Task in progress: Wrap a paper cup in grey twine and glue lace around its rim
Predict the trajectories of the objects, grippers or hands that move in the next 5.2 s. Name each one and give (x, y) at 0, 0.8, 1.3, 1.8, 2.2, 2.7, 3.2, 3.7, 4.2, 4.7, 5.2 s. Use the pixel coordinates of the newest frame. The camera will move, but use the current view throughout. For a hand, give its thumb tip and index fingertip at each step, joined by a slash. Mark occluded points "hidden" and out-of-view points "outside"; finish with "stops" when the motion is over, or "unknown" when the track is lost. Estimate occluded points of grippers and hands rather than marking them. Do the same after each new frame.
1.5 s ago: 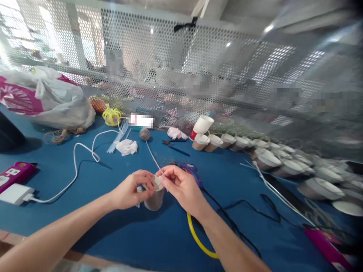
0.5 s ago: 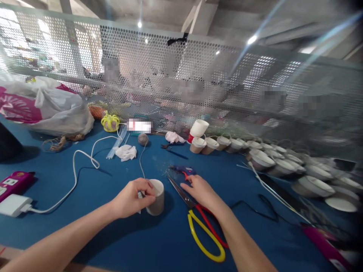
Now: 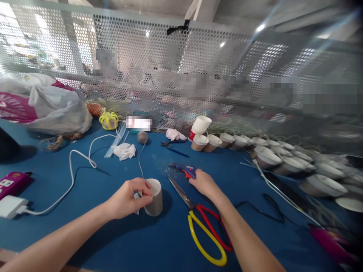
twine-wrapped paper cup: (153, 198) (152, 191) stops
blue hot glue gun: (186, 171) (187, 190) (183, 199) (181, 200) (180, 200) (181, 199) (179, 201) (182, 199) (183, 197) (179, 201) (181, 198)
left hand: (151, 199)/(150, 203) (149, 189)/(147, 192) (149, 188)/(147, 190) (149, 188)/(147, 188) (149, 188)/(146, 187) stops
right hand: (188, 177)/(191, 173) (179, 199)/(176, 198) (174, 206)/(177, 208) (173, 207)/(177, 210) (172, 207)/(176, 211) (174, 203)/(174, 208) stops

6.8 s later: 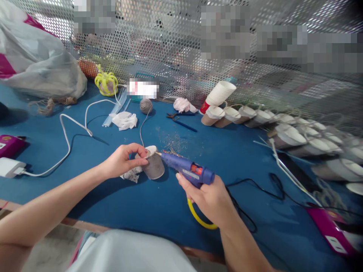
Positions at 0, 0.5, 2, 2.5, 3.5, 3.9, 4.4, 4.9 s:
twine-wrapped paper cup: (153, 163) (153, 164) (154, 168) (155, 171) (154, 166) (155, 169) (154, 172) (153, 174)
blue hot glue gun: (188, 169) (188, 171) (188, 145) (190, 152) stops
left hand: (147, 160)/(143, 160) (148, 161)/(144, 160) (151, 172)/(148, 172) (152, 175)/(149, 175) (150, 166)/(148, 166) (149, 168)/(148, 168) (146, 167)/(146, 166) (155, 172)/(151, 167)
right hand: (178, 176)/(188, 190) (177, 175)/(188, 190) (187, 143)/(195, 150) (150, 162)/(154, 170) (167, 154)/(168, 158) (164, 154)/(166, 158) (163, 157)/(166, 160) (161, 159)/(163, 163)

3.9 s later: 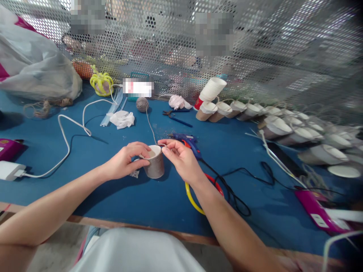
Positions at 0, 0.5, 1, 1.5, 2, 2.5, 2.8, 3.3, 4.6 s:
twine-wrapped paper cup: (154, 162) (154, 166) (153, 168) (150, 168) stops
right hand: (163, 148)/(164, 152) (162, 151)/(165, 154) (160, 153)/(162, 157) (160, 155)/(162, 159) (160, 156)/(161, 160) (160, 157)/(161, 160) (161, 156)/(163, 161) (161, 155)/(163, 160) (153, 143)/(150, 143)

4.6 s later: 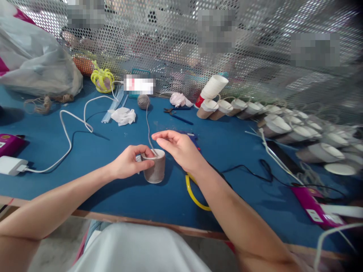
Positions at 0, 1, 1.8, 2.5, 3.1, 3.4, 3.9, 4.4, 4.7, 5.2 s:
twine-wrapped paper cup: (154, 167) (156, 155) stops
blue hot glue gun: (192, 138) (188, 136) (188, 158) (185, 161) (186, 161) (192, 156) stops
left hand: (155, 162)/(150, 162) (152, 152)/(147, 153) (152, 152)/(149, 153) (153, 153)/(149, 153) stops
right hand: (156, 140)/(153, 140) (192, 144)/(193, 139) (179, 166)/(183, 170) (178, 167)/(183, 172) (178, 168)/(186, 175) (181, 164)/(191, 175) (180, 165)/(191, 177) (182, 161)/(187, 172) (181, 163)/(190, 176) (181, 163)/(190, 176)

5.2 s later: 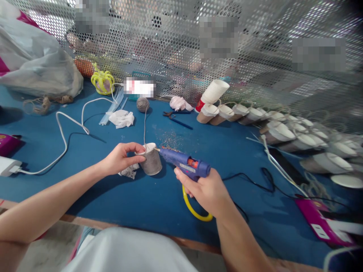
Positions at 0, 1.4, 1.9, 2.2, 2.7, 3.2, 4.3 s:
twine-wrapped paper cup: (150, 159) (150, 161) (151, 160) (151, 160) (150, 162) (151, 162) (150, 168)
blue hot glue gun: (185, 163) (180, 167) (186, 161) (190, 157) (186, 138) (184, 140) (184, 140)
left hand: (145, 158)/(141, 158) (146, 158)/(143, 158) (145, 157)/(142, 158) (145, 158)/(142, 157) (145, 163)/(144, 162) (146, 167)/(146, 169) (147, 160)/(143, 161)
right hand: (175, 170)/(184, 183) (171, 174)/(179, 186) (176, 168)/(180, 178) (179, 164)/(183, 171) (183, 140)/(187, 145) unknown

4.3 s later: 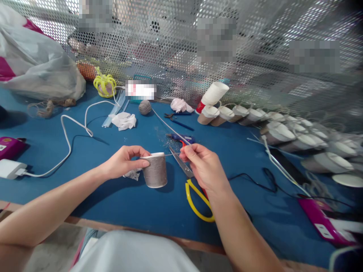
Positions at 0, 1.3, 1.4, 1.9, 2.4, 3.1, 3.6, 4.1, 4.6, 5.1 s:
twine-wrapped paper cup: (154, 170) (157, 179) (157, 181) (156, 179) (154, 171) stops
left hand: (151, 162)/(147, 162) (147, 169)/(145, 167) (148, 169)/(145, 168) (148, 166)/(146, 165) (151, 171)/(152, 163) (154, 165)/(150, 164) (154, 166)/(150, 166) (154, 169)/(151, 168) (153, 167)/(153, 166) (155, 169)/(156, 166)
right hand: (182, 146)/(184, 151) (170, 154)/(177, 162) (171, 154)/(178, 161) (172, 157)/(176, 162) (166, 157)/(172, 163) (169, 160)/(173, 167) (174, 157)/(180, 163) (171, 156)/(174, 161) (165, 161)/(174, 162) (164, 164)/(172, 162)

